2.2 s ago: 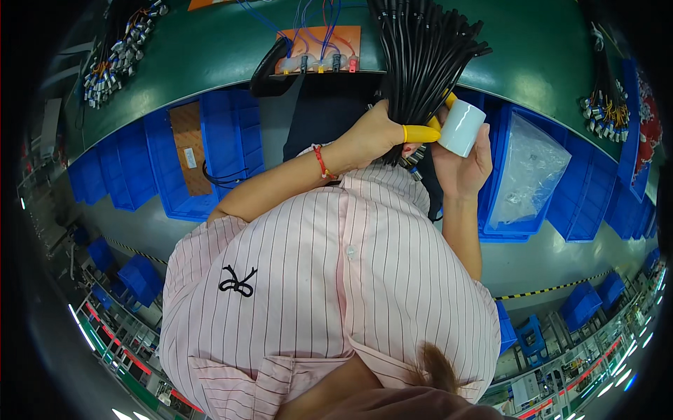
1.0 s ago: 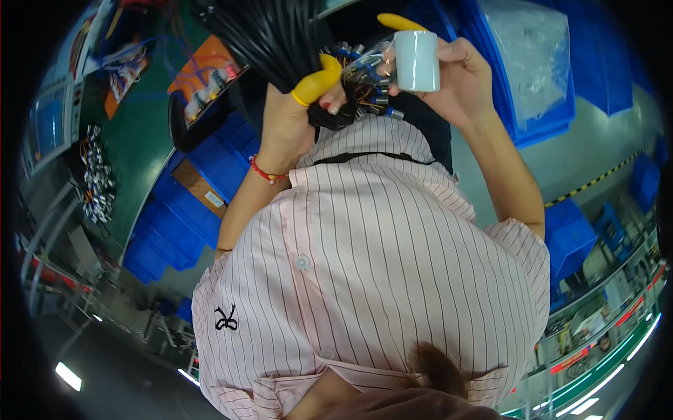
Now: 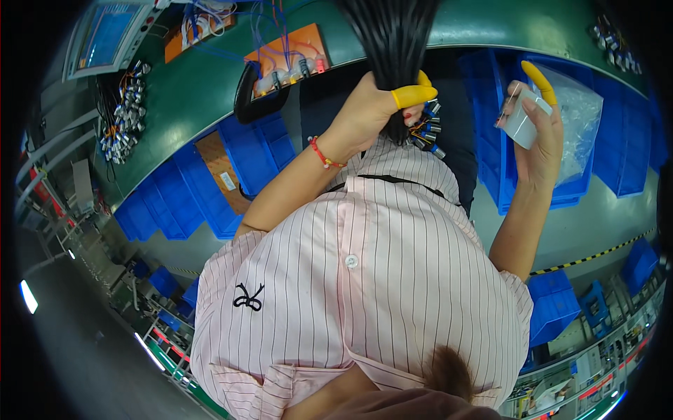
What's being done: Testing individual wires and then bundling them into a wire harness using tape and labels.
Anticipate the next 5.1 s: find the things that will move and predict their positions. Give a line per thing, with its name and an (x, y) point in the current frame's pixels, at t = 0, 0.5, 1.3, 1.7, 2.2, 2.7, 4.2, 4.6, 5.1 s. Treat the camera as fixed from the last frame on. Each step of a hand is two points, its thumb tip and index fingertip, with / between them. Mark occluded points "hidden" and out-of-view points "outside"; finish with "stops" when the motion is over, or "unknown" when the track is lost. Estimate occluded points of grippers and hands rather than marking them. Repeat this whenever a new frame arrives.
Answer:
black cable bundle with metal connectors: (396, 76) (448, 65) (412, 75) (416, 72) (415, 79) (414, 76) (415, 73) (420, 79) (425, 79)
roll of clear wrapping film: (524, 115) (339, 84) (474, 95) (476, 96) (450, 87) hidden (389, 66) (392, 70) (394, 80)
left hand: (429, 91)/(430, 89) (432, 91)/(440, 79) (423, 88)/(442, 85) (418, 61)/(438, 92) (418, 66)/(437, 89) (413, 64)/(426, 79) (425, 67)/(424, 66) (428, 75)/(431, 82) (407, 70)/(421, 81)
right hand: (525, 99)/(522, 68) (314, 90)/(305, 42) (452, 76)/(471, 49) (455, 75)/(473, 51) (441, 69)/(449, 53) (426, 70)/(409, 69) (395, 98)/(425, 62) (404, 103)/(416, 67) (412, 88)/(416, 69)

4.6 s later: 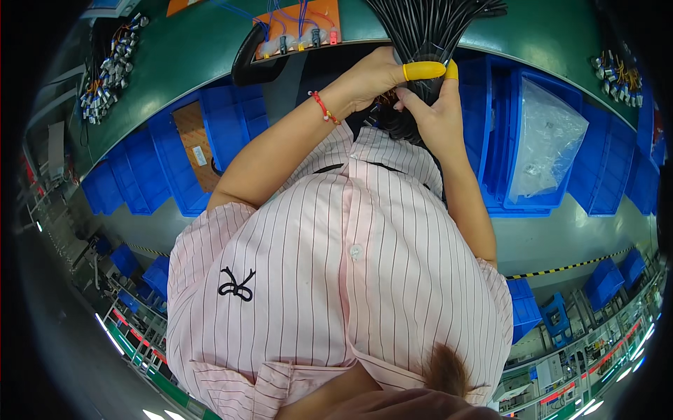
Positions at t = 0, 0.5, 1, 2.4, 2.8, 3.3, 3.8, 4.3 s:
black cable bundle with metal connectors: (424, 71) (430, 72) (428, 68) (414, 57) (419, 71) (418, 79) stops
roll of clear wrapping film: (399, 58) (398, 68) (372, 72) (423, 79) (450, 83) (469, 87) (451, 80) (446, 82)
left hand: (434, 69)/(433, 76) (414, 60)/(424, 74) (386, 68)/(385, 59) (423, 51)/(433, 55) (428, 45)/(442, 57) (433, 42)/(449, 62) (413, 36)/(437, 62) (397, 56)/(415, 65)
right hand: (405, 91)/(421, 61) (416, 78)/(422, 62) (412, 77)/(419, 63) (414, 108)/(429, 75) (437, 87)/(451, 51) (466, 91)/(463, 53) (448, 85)/(449, 49) (445, 79)/(442, 57)

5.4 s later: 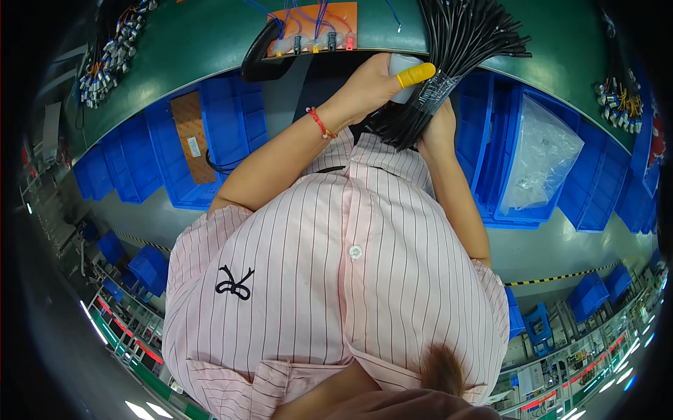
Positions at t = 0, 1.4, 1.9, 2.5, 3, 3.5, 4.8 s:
black cable bundle with metal connectors: (433, 92) (433, 66) (431, 75) (434, 89) (438, 95) (437, 71) (427, 101)
roll of clear wrapping film: (404, 77) (422, 76) (465, 85) (415, 79) (408, 79) (454, 85) hidden
left hand: (432, 73)/(429, 69) (419, 90)/(415, 58) (411, 85)/(413, 74) (415, 94)/(410, 83) (420, 87)/(418, 71) (432, 99)/(441, 80) (444, 121)/(441, 103)
right hand: (430, 81)/(418, 75) (393, 122)/(445, 77) (475, 89)/(458, 73) (431, 83)/(414, 78) (451, 101)/(432, 95) (456, 100)/(450, 87) (444, 102)/(429, 100)

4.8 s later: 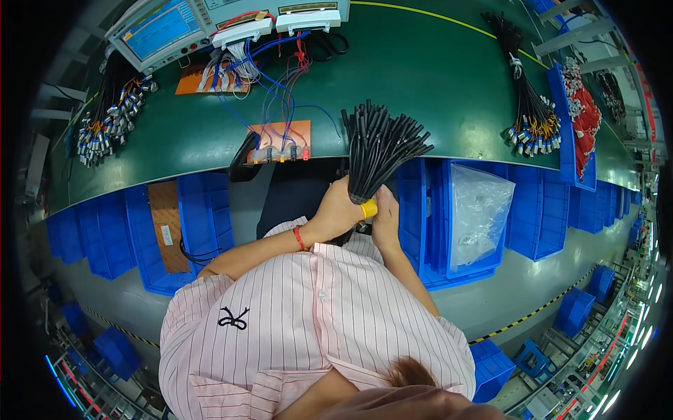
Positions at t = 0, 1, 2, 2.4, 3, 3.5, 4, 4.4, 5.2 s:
black cable bundle with metal connectors: (364, 191) (346, 204) (333, 200) (338, 195) (344, 196) (327, 201) (313, 203) (308, 190) (530, 130)
roll of clear wrapping film: hidden hidden (376, 196) (385, 201) (397, 208) (407, 214) (376, 72) (365, 58) (365, 58)
left hand: (379, 204)/(375, 191) (365, 222)/(364, 202) (358, 205)/(357, 197) (360, 207)/(359, 193) (364, 213)/(361, 201) (353, 211)/(348, 198) (332, 219)/(324, 201) (330, 207)/(324, 186) (337, 180)/(344, 165)
right hand: (380, 190)/(368, 190) (356, 177)/(343, 172) (402, 172)/(368, 181) (350, 174)/(339, 170) (343, 174)/(344, 167) (413, 201)/(402, 192) (363, 84)/(376, 57) (388, 113)/(392, 97) (510, 145)/(516, 145)

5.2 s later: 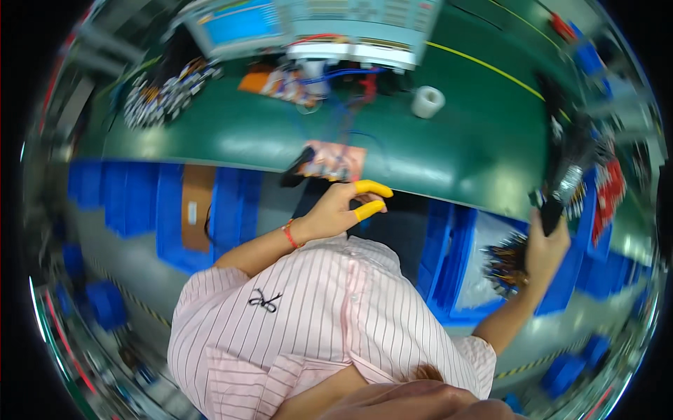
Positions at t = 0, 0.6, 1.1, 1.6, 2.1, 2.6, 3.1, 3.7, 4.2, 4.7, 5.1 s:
black cable bundle with metal connectors: (557, 197) (554, 140) (547, 139) stops
black cable bundle with metal connectors: hidden hidden hidden hidden (156, 93) (169, 87) (166, 85) (110, 138) (161, 210) (330, 197) (327, 219)
strip of clear plastic film: hidden hidden hidden hidden hidden hidden hidden hidden hidden (312, 145) (337, 170)
left hand: (380, 208)/(389, 196) (206, 80)/(208, 72) (191, 52)/(179, 46) (187, 75)/(187, 69) (187, 64)/(182, 58) (216, 51)/(212, 42) (213, 36)/(201, 41) (52, 130)/(61, 115) (62, 203)/(83, 168) (337, 184)/(331, 166) (342, 212)/(347, 195)
right hand: (536, 210)/(542, 211) (533, 106)/(529, 97) (393, 152)/(399, 163) (330, 127)/(328, 135) (331, 118)/(313, 132) (329, 118)/(321, 134) (343, 154)/(352, 164) (356, 179)/(348, 180) (254, 230)/(244, 165) (340, 234)/(349, 211) (356, 183)/(358, 165)

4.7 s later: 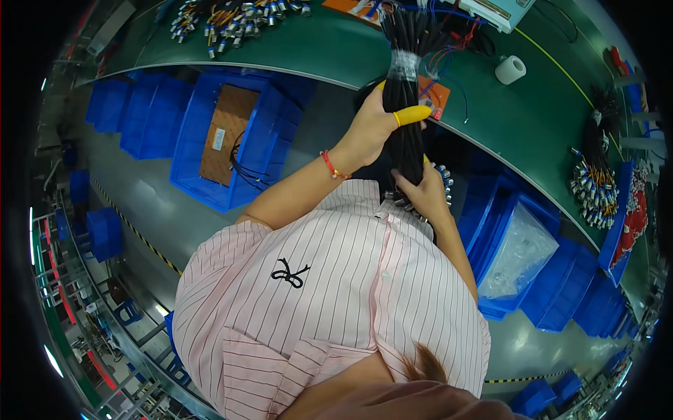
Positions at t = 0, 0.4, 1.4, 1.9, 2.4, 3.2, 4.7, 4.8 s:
black cable bundle with metal connectors: (405, 126) (408, 141) (451, 179) (453, 181) (434, 196) (345, 176) (385, 155) (380, 154)
strip of clear plastic film: (404, 65) (423, 97) (553, 200) (572, 216) (562, 236) (530, 129) hidden hidden
left hand: (423, 109)/(416, 92) (425, 139)/(428, 125) (474, 205)/(462, 181) (467, 202)/(465, 169) (413, 209)/(425, 188) (289, 143)/(296, 149) (388, 170)/(393, 143) (407, 184)/(418, 160)
right hand: (396, 176)/(408, 155) (439, 117)/(442, 101) (637, 222)/(633, 196) (650, 247)/(650, 245) (647, 280)/(650, 272) (509, 143)/(513, 139) (526, 217)/(504, 203) (540, 224)/(517, 211)

